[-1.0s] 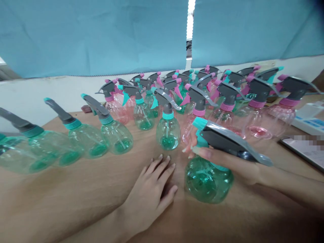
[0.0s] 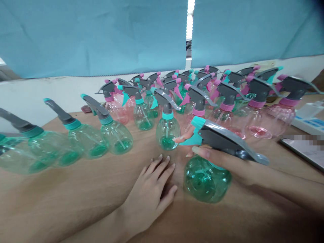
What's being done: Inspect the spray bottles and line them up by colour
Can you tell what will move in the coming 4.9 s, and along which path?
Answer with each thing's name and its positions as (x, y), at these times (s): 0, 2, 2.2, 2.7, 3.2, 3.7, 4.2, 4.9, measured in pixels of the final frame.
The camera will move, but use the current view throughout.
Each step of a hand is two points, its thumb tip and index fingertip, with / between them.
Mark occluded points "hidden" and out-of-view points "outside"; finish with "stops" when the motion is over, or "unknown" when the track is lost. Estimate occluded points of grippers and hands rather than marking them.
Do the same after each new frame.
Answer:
green spray bottle: (211, 167) hidden (216, 167) (215, 167) (206, 170) (148, 159) (140, 137) (139, 130)
left hand: (174, 187)/(176, 165) (174, 185)/(176, 165) (173, 186)/(175, 166) (173, 185)/(175, 165) (168, 189)/(170, 171) (138, 219)/(147, 208) (134, 217)/(144, 207) (130, 216)/(141, 205)

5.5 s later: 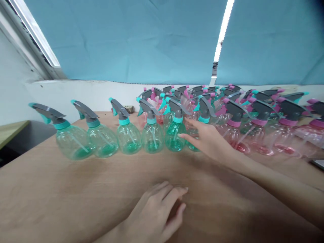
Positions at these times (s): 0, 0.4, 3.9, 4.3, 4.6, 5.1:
green spray bottle: (200, 125) (200, 125) (271, 163) (285, 159) (282, 156) (275, 160)
left hand: (179, 204)/(189, 194) (178, 199)/(188, 192) (219, 189)/(218, 169) (219, 189)/(218, 171) (219, 188)/(219, 170) (219, 188)/(216, 170)
right hand: (182, 134)/(183, 122) (214, 130)/(215, 123) (250, 154)/(245, 158) (265, 145)/(270, 156) (261, 152)/(252, 152) (253, 149)/(238, 145)

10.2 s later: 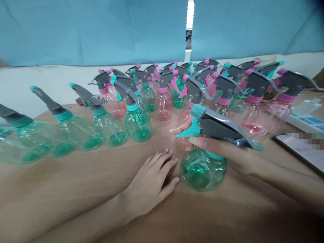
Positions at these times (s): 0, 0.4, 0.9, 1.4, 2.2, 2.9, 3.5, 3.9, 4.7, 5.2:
right hand: (195, 143)/(188, 138) (193, 143)/(185, 138) (193, 143)/(184, 135) (194, 143)/(188, 142) (195, 140)/(191, 140) (195, 143)/(183, 136) (194, 142)/(181, 135) (193, 142)/(176, 128) (191, 140)/(176, 126) (192, 142)/(178, 133)

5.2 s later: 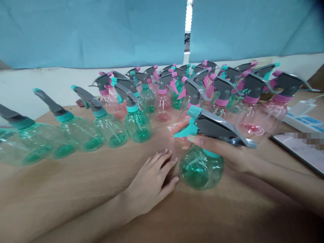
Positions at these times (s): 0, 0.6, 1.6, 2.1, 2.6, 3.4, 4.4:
green spray bottle: (205, 155) (203, 154) (194, 144) (165, 127) (163, 119) (161, 116) (161, 116)
left hand: (176, 178)/(178, 161) (176, 179)/(177, 163) (162, 172)/(163, 157) (154, 178)/(159, 167) (155, 178)/(161, 166) (155, 178)/(162, 167) (155, 173)/(162, 167)
right hand: (190, 141)/(177, 133) (187, 136)/(180, 137) (194, 164)/(199, 139) (161, 140)/(170, 117) (158, 130)/(169, 109) (166, 132)/(172, 108) (186, 120)/(196, 118)

